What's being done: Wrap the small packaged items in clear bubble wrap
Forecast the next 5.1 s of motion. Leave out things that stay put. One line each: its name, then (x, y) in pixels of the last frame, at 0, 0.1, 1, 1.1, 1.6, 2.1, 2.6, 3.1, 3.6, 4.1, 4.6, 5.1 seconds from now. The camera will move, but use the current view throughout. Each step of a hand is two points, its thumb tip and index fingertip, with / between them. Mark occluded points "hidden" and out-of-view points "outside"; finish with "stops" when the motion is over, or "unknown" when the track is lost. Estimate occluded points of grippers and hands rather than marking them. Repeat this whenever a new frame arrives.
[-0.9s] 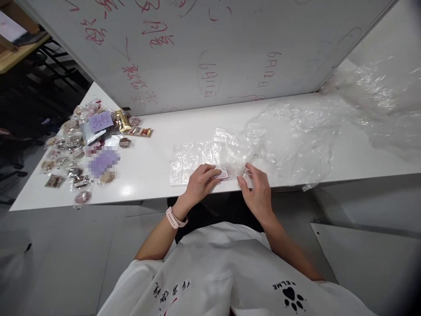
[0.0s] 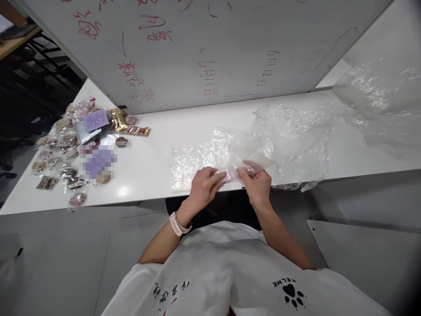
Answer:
small pink and white packet: (224, 176) (225, 176) (213, 183) (211, 182) (218, 181) (217, 179) (225, 180) (229, 177) (222, 180) (217, 162) (219, 157) (240, 147)
clear bubble wrap sheet: (204, 165) (205, 166) (201, 167) (200, 166) (200, 169) (205, 165) (220, 162) (222, 165) (221, 169) (216, 156) (218, 153) (240, 143)
large crumpled clear plastic bag: (289, 145) (288, 145) (267, 148) (268, 147) (286, 144) stops
left hand: (223, 181)/(225, 173) (224, 181)/(226, 174) (212, 190)/(211, 187) (211, 194)/(211, 191) (174, 201)/(173, 193) (196, 177)/(191, 181) (220, 188)/(221, 179) (237, 182)/(229, 163) (225, 192)/(225, 170) (213, 156)/(209, 160) (215, 154)/(208, 136) (238, 146)/(232, 123)
right hand: (237, 168)/(241, 162) (236, 168)/(238, 166) (220, 184)/(212, 173) (219, 185)/(211, 175) (214, 188)/(208, 177) (216, 186)/(207, 178) (217, 188)/(208, 180) (232, 182)/(224, 171) (222, 191)/(218, 167) (219, 159)/(222, 160) (221, 149)/(222, 150) (242, 158)/(239, 143)

